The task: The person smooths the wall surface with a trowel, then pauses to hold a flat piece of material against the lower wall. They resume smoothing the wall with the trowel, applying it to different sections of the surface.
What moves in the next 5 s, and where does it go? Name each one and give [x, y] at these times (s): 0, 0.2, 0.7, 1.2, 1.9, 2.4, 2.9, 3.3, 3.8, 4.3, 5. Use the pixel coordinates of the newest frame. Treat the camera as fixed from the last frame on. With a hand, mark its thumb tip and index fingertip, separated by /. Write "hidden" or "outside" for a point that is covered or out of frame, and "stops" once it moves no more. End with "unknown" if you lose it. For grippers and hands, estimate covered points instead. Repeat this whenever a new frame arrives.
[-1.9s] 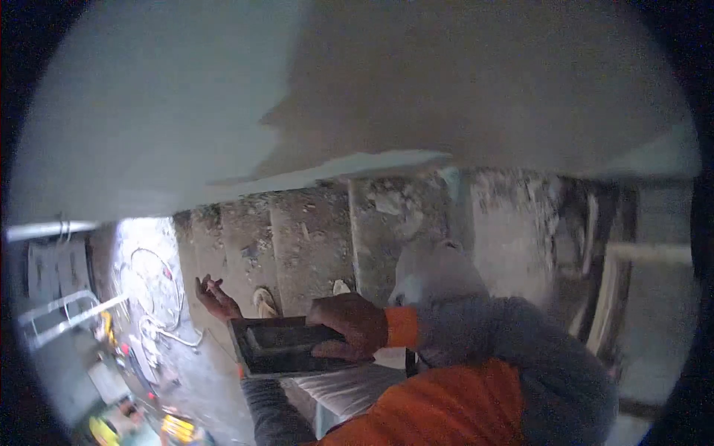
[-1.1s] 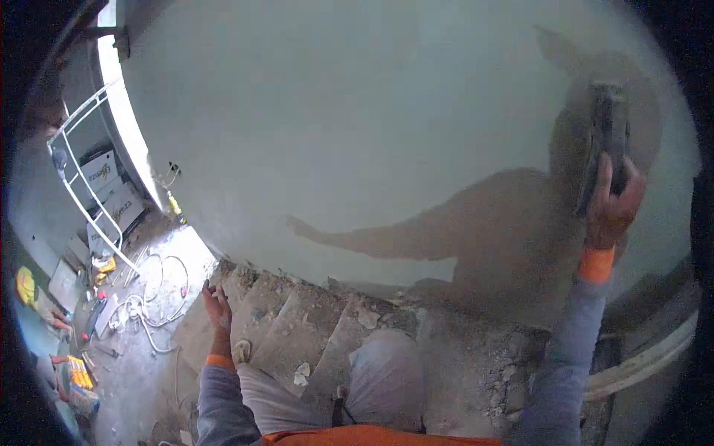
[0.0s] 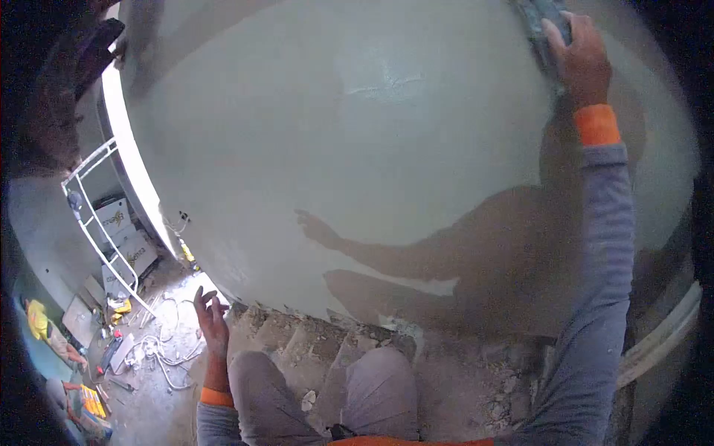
rectangular metal trowel: [549, 36] [542, 56] [362, 125] [428, 64] [397, 43] outside [345, 268] [321, 69] [365, 92] [274, 116] [560, 73]
left hand: [215, 301]/[202, 289] [261, 290]/[252, 275] [294, 313]/[289, 303] [268, 315]/[261, 305] [280, 328]/[271, 318] [263, 327]/[257, 323] [266, 330]/[257, 319] [270, 325]/[262, 315] [261, 328]/[252, 320] [279, 322]/[270, 313] [270, 329]/[262, 320]
right hand: [546, 25]/[561, 14] [530, 46]/[544, 39] [382, 147]/[386, 134] [433, 83]/[440, 70] [405, 52]/[414, 41] outside [343, 263]/[343, 260] [319, 71]/[333, 46] [371, 111]/[381, 101] [279, 116]/[284, 113] [552, 85]/[564, 86]

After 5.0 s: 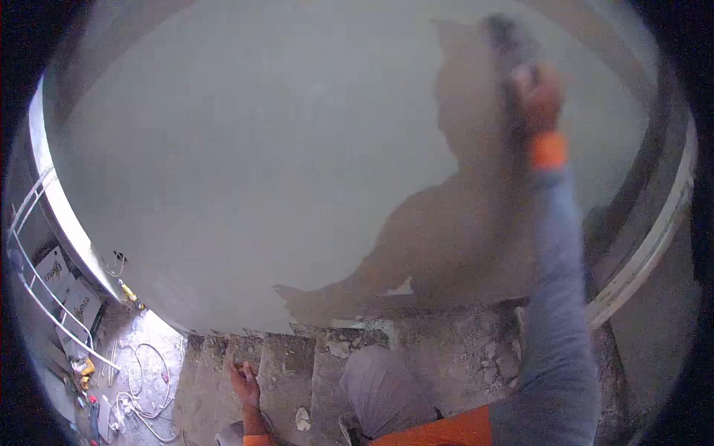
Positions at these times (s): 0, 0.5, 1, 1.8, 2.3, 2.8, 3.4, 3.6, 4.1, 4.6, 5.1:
rectangular metal trowel: [520, 69] [560, 94] [408, 285] [423, 297] hidden hidden hidden hidden hidden hidden [474, 283]
left hand: [246, 363]/[235, 356] [251, 371]/[239, 361] [258, 372]/[245, 362] [256, 377]/[246, 369] [251, 378]/[235, 369] [246, 381]/[231, 373] [253, 380]/[238, 373] [253, 381]/[238, 374] [254, 381]/[241, 374] [252, 380]/[238, 373] [252, 379]/[238, 369]
right hand: [512, 80]/[522, 80] [556, 106]/[565, 102] [415, 288]/[419, 281] [427, 308]/[431, 298] [352, 329]/[355, 317] [329, 343]/[331, 330] [319, 340]/[321, 327] [318, 340]/[319, 327] [327, 338]/[329, 323] [357, 322]/[360, 309] [478, 288]/[485, 277]

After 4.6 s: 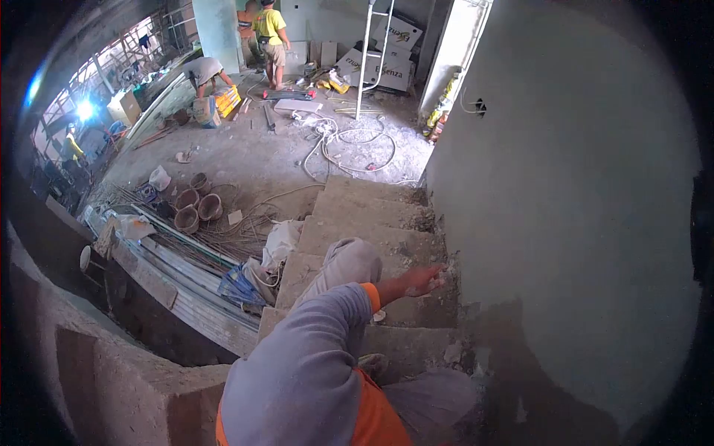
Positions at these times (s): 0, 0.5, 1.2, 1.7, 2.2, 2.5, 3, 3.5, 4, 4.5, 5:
rectangular metal trowel: hidden outside hidden hidden hidden hidden hidden hidden hidden [622, 418] hidden
right hand: [502, 379]/[512, 379] outside unknown

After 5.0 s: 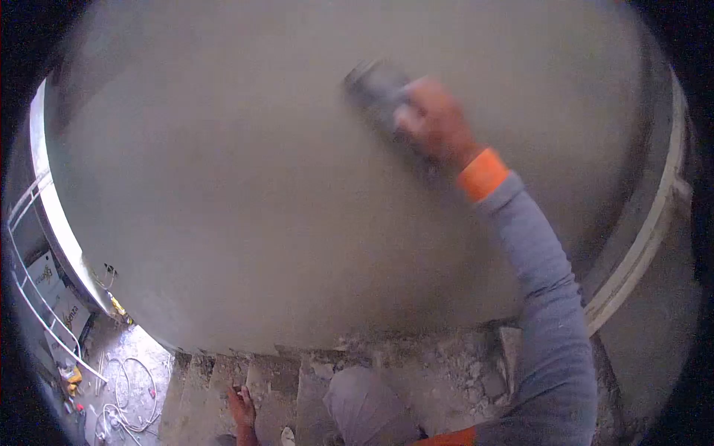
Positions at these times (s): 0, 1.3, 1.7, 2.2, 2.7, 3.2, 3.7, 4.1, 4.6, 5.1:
rectangular metal trowel: [398, 111] [455, 6] [250, 234] outside [242, 276] outside [279, 323] [206, 173] [320, 341] [232, 141]
left hand: [244, 391]/[232, 383] [241, 388]/[230, 379] [244, 385]/[234, 377] [242, 384]/[230, 373] [231, 383]/[218, 375] [235, 378]/[221, 369] [231, 378]/[219, 370] [235, 374]/[222, 364] [226, 379]/[213, 371] [228, 378]/[214, 368]
right hand: [417, 104]/[422, 88] outside [241, 237]/[241, 233] outside [229, 282]/[224, 277] outside [277, 331]/[272, 327] [200, 180]/[191, 159] [316, 344]/[310, 339] [224, 136]/[216, 114]

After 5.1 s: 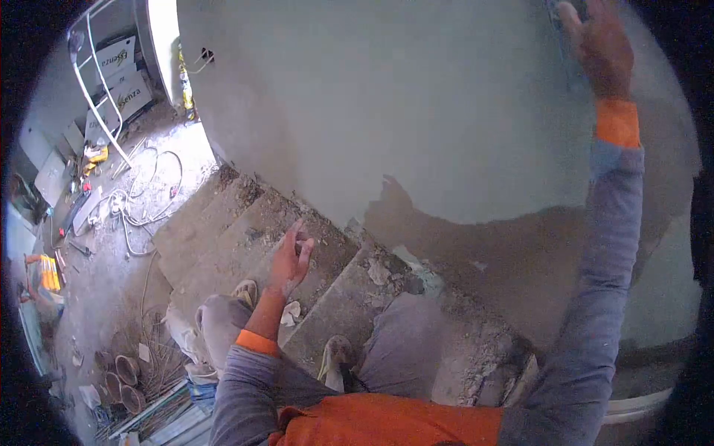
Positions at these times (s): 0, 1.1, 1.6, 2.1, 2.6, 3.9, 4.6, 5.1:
rectangular metal trowel: [573, 36] [475, 24] [391, 231] [383, 141] outside [473, 129] hidden hidden
left hand: [310, 242]/[299, 220] [304, 242]/[293, 222] [283, 244]/[270, 224] [290, 242]/[278, 221] [291, 241]/[279, 221] [291, 240]/[280, 221] [305, 240]/[294, 220] [299, 245]/[288, 225]
right hand: [568, 23]/[582, 4] [480, 19]/[492, 9] [389, 233]/[392, 221] [378, 142]/[381, 137] outside [483, 135]/[487, 126] unknown

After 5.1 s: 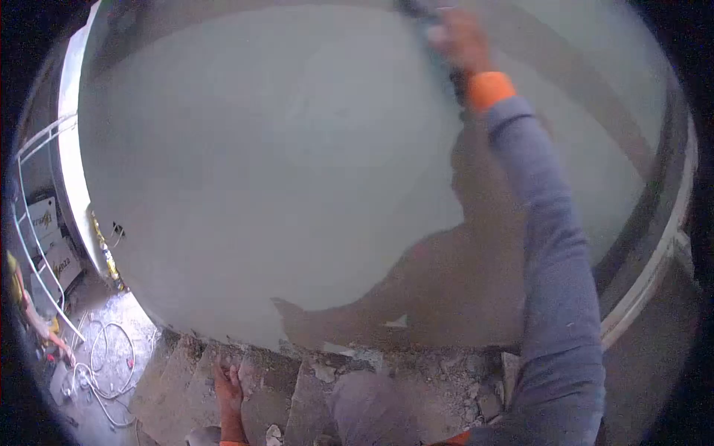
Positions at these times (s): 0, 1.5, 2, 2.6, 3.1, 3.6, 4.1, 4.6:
rectangular metal trowel: [437, 31] [519, 299] [553, 248] [471, 350] [462, 341] [447, 343] [355, 323] [432, 323]
left hand: [234, 370]/[220, 358] [240, 382]/[227, 370] [247, 385]/[234, 374] [238, 388]/[226, 376] [244, 387]/[231, 376] [246, 384]/[234, 374] [248, 382]/[236, 371] [246, 376]/[234, 365]
right hand: [434, 39]/[444, 27] [534, 295]/[532, 297] [557, 243]/[562, 246] [478, 348]/[480, 349] [462, 338]/[469, 337] [449, 343]/[454, 341] [360, 329]/[369, 323] [431, 322]/[437, 322]

